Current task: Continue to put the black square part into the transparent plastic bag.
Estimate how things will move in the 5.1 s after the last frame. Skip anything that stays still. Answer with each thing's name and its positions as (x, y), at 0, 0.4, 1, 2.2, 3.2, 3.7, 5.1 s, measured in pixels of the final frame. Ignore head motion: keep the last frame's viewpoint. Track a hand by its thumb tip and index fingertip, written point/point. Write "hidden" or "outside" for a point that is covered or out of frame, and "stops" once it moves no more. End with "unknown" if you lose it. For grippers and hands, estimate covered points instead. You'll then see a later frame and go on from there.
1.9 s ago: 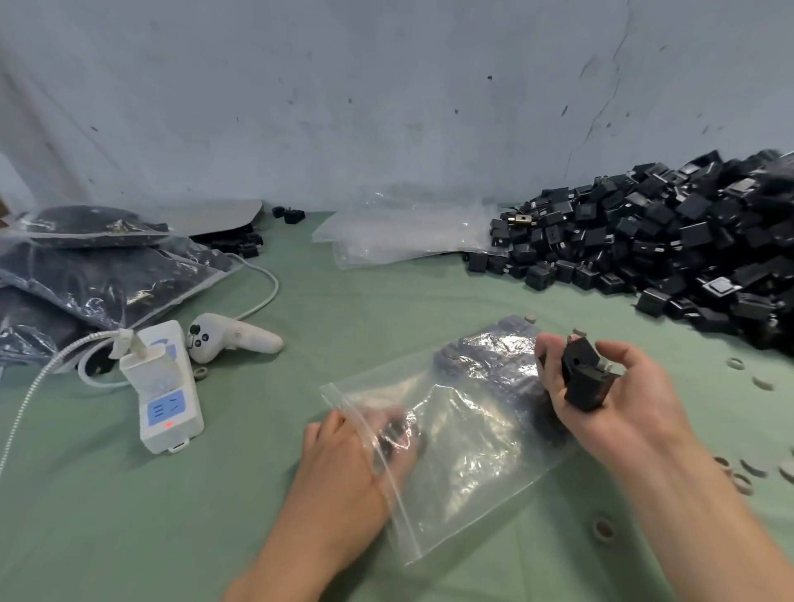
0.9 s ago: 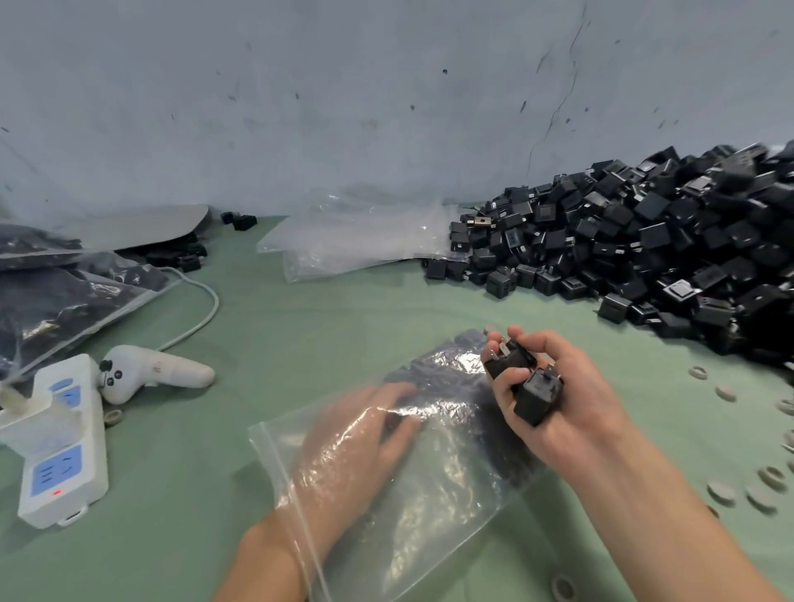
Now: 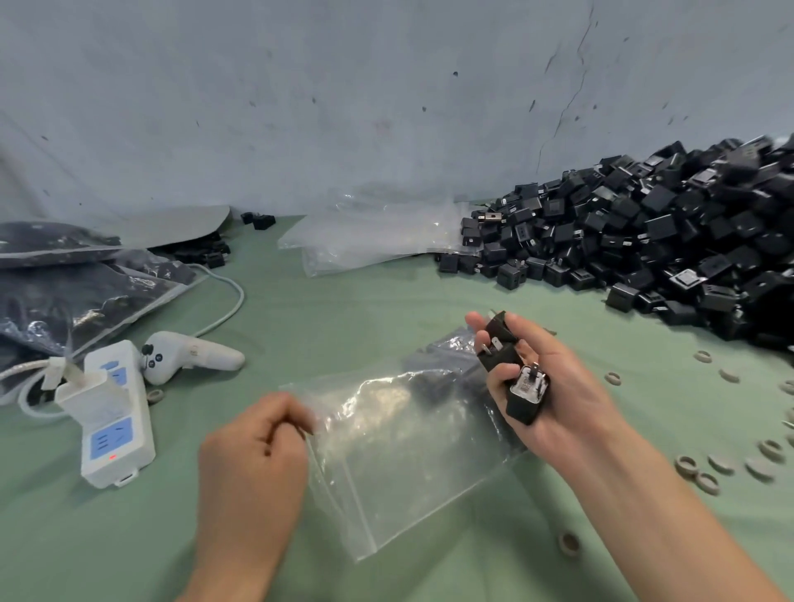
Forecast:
transparent zip bag: (416, 441) (429, 456) (429, 456) (427, 444) (425, 433) (418, 437) (403, 470)
black square plug part: (501, 329) (434, 354) (281, 428) (398, 450) (448, 399) (450, 399) hidden
black square plug part: (496, 356) (450, 404) (457, 398) (561, 370) (549, 336) (529, 319) (251, 488)
black square plug part: (527, 393) (487, 446) (494, 436) (579, 386) (564, 351) (544, 350) (431, 434)
left hand: (284, 438)/(321, 414) (316, 415)/(334, 395) (305, 435)/(279, 423) (423, 475)/(417, 434) (450, 418)/(446, 388) (425, 408)/(440, 399) (265, 488)/(259, 465)
right hand: (498, 315)/(469, 320) (443, 346)/(419, 359) (447, 350)/(428, 345) (562, 347)/(546, 335) (546, 317)/(530, 309) (527, 298)/(502, 320) (406, 356)/(378, 354)

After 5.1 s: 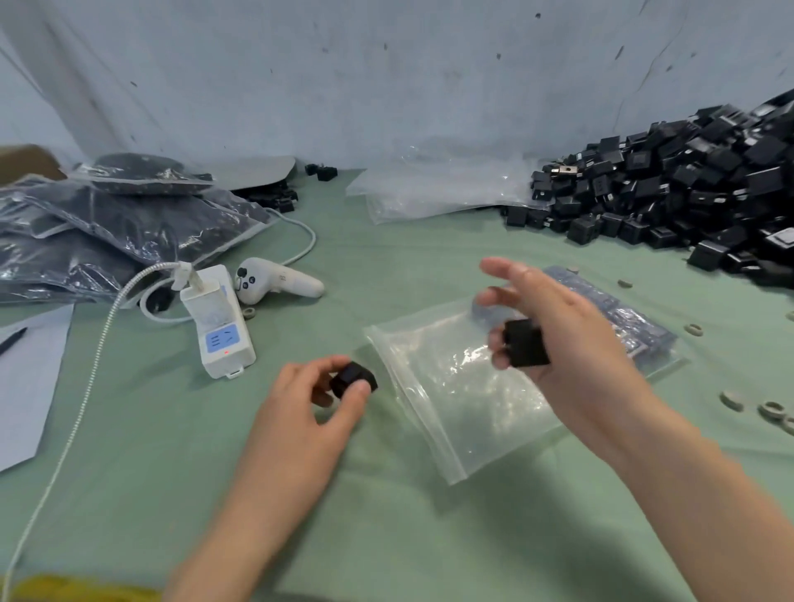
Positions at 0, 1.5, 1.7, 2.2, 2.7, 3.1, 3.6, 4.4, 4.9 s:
transparent zip bag: (496, 372) (510, 352) (510, 358) (508, 359) (508, 359) (514, 348) (513, 366) (513, 366) (504, 360)
black square plug part: (354, 380) (510, 370) (527, 374) (543, 352) stops
black square plug part: (526, 343) (646, 257) (644, 244) (640, 248) (662, 244) (665, 233) (500, 301) (394, 387) (445, 396)
left hand: (366, 381)/(358, 364) (515, 389)/(518, 363) (541, 386)/(527, 361) (552, 367)/(520, 352) (552, 368)/(514, 356) (461, 337)/(454, 351) (430, 317)/(431, 299) (376, 367)/(379, 381) (443, 382)/(435, 388)
right hand: (507, 270)/(479, 267) (635, 240)/(630, 240) (640, 225)/(627, 232) (633, 230)/(620, 236) (674, 214)/(646, 237) (705, 200)/(653, 225) (476, 326)/(490, 281) (576, 325)/(568, 286) (631, 341)/(611, 313)

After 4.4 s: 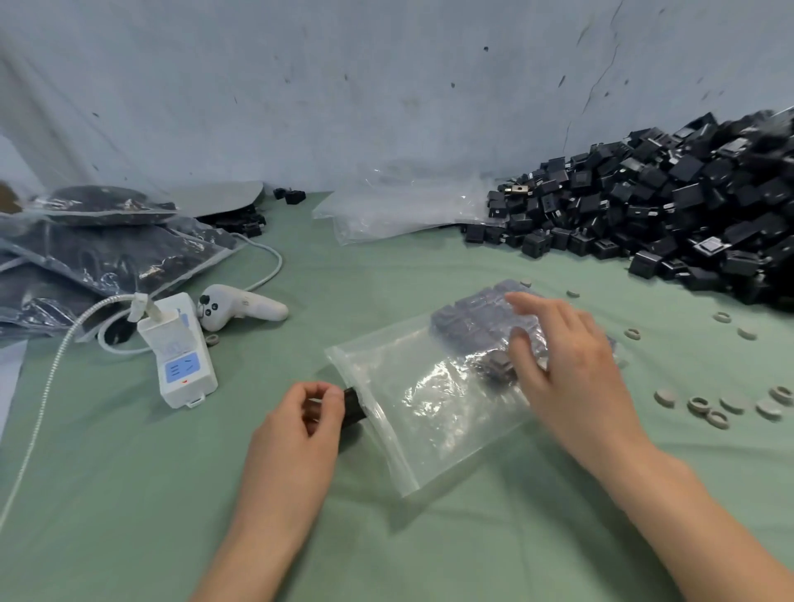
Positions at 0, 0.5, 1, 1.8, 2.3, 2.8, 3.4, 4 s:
black square plug part: (351, 406) (400, 412) (424, 415) (463, 408) (479, 409) (506, 397) (518, 387) (516, 386)
left hand: (334, 388)/(337, 401) (397, 398)/(393, 405) (423, 433)/(422, 394) (455, 424)/(449, 351) (464, 418)/(466, 391) (498, 412)/(488, 390) (512, 394)/(478, 397) (504, 388)/(480, 393)
right hand: (518, 337)/(510, 300) (573, 348)/(555, 323) (576, 346)/(557, 323) (571, 347)/(554, 331) (568, 346)/(546, 337) stops

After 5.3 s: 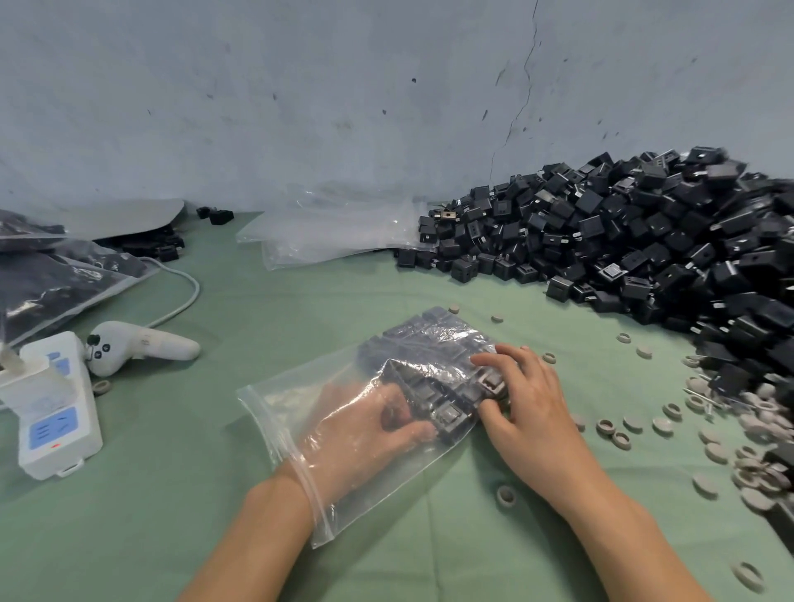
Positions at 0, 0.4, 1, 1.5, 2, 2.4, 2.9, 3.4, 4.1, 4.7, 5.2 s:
transparent zip bag: (376, 413) (378, 413) (380, 410) (494, 388) stops
black square plug part: hidden hidden hidden hidden hidden hidden hidden hidden (539, 225) (564, 262) (575, 293)
black square plug part: hidden hidden hidden hidden hidden hidden hidden hidden (551, 262) (579, 298) (567, 310)
black square plug part: hidden hidden hidden hidden hidden hidden hidden hidden (521, 245) (550, 280) (535, 295)
handful of black plug parts: hidden hidden hidden hidden hidden hidden hidden hidden (510, 279) (535, 308) (555, 320)
left hand: (433, 423)/(407, 424) (432, 423)/(405, 427) (300, 420)/(288, 426) (415, 281)/(412, 256) (536, 271)/(491, 251) (546, 279)/(513, 253) (546, 283)/(508, 270) (547, 287)/(520, 278) (536, 219)/(554, 250) (570, 253)/(575, 288) (596, 250)/(593, 289)
right hand: (486, 398)/(467, 359) (505, 384)/(489, 354) (518, 369)/(504, 341) (557, 326)/(556, 307) (587, 320)/(579, 305) (585, 320)/(580, 305) (597, 321)/(594, 305) (595, 323)/(593, 306) (594, 318)/(590, 302) (567, 298)/(560, 293) (581, 288)/(572, 280)

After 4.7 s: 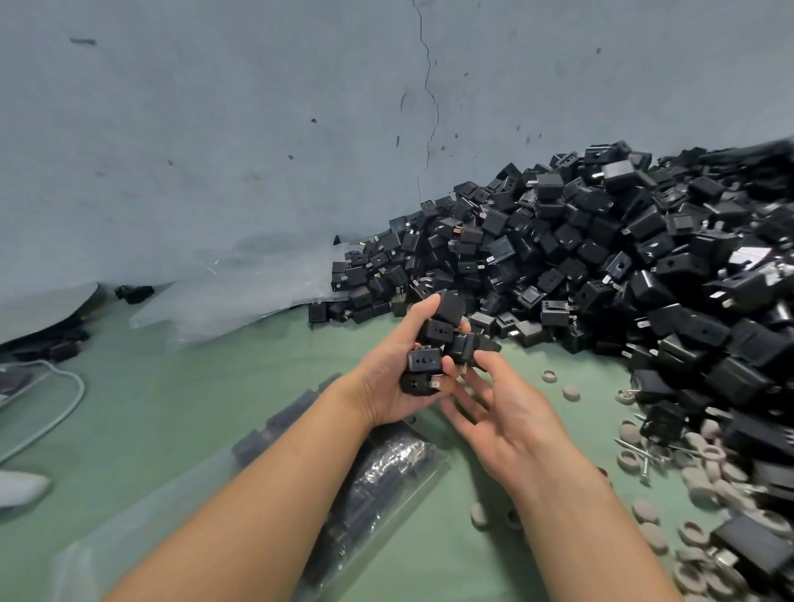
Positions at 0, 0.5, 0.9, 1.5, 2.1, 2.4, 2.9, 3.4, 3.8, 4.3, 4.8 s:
transparent zip bag: (292, 503) (292, 503) (292, 503) (292, 503) (195, 584) (159, 601) (194, 573) (239, 553) (200, 570) outside outside
black square plug part: (448, 309) (464, 345) (429, 365) (34, 494) outside outside (134, 573) (213, 487) hidden hidden hidden
black square plug part: (471, 349) (455, 368) (440, 386) (416, 414) (382, 428) (362, 413) (342, 409) (318, 398) (296, 409) (149, 487) outside
black square plug part: (435, 333) (417, 356) (401, 376) (375, 410) (345, 431) (326, 422) (309, 424) (288, 413) (266, 427) (116, 522) (90, 557)
handful of black plug parts: (423, 370) (449, 380) (424, 401) (382, 439) (355, 468) (341, 456) (324, 452) (304, 443) (284, 461) (148, 572) (131, 596)
left hand: (449, 299)/(469, 335) (473, 293)/(488, 334) (458, 357)/(439, 352) (70, 477)/(31, 482) outside outside outside/(169, 568) (205, 516)/(227, 487) (103, 599)/(155, 569) outside outside
right hand: (460, 351)/(455, 343) (472, 336)/(465, 326) (444, 348)/(412, 349) (402, 396)/(381, 379) (362, 411)/(345, 392) (351, 391)/(315, 386) (325, 393)/(298, 389) (302, 379)/(277, 379) (282, 392)/(258, 398) (134, 460)/(75, 500) (93, 506)/(46, 532)

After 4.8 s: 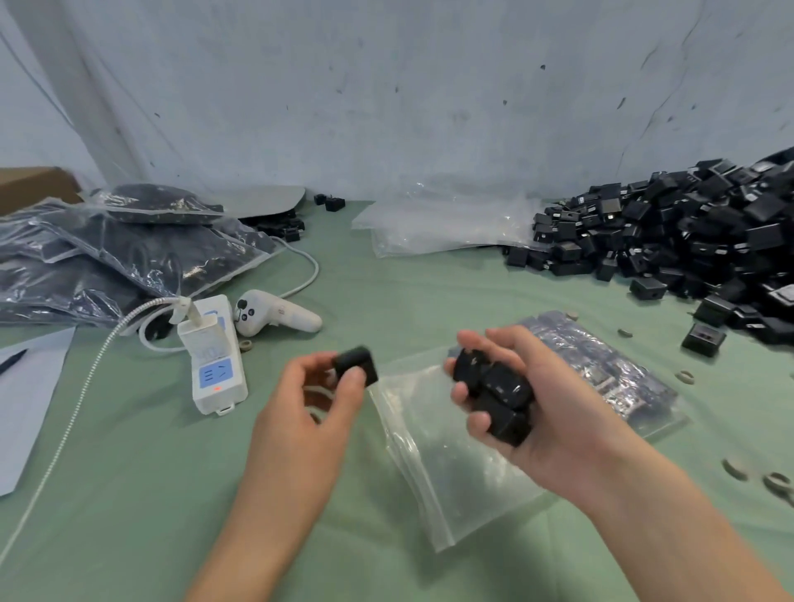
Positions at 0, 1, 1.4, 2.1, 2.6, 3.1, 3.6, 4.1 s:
transparent zip bag: (509, 422) (485, 415) (485, 412) (486, 412) (498, 426) (498, 426) (483, 420) (486, 418)
black square plug part: (355, 366) (435, 425) (466, 401) hidden hidden hidden hidden hidden
black square plug part: (471, 369) (584, 330) (574, 322) (579, 303) (536, 367) (454, 456) (408, 429) (457, 428)
handful of black plug parts: (505, 403) (596, 368) (588, 360) (588, 362) (563, 449) (516, 497) (599, 396) (608, 375)
left hand: (361, 367)/(346, 361) (426, 453)/(430, 449) (472, 425)/(482, 411) (447, 413)/(458, 402) (386, 387)/(411, 374) (448, 472)/(465, 439) (413, 452)/(402, 420) (447, 457)/(456, 448)
right hand: (470, 336)/(446, 341) (580, 318)/(571, 296) (572, 311)/(564, 289) (578, 283)/(558, 298) (525, 382)/(536, 339) (440, 477)/(440, 419) (624, 354)/(592, 343) (636, 338)/(612, 336)

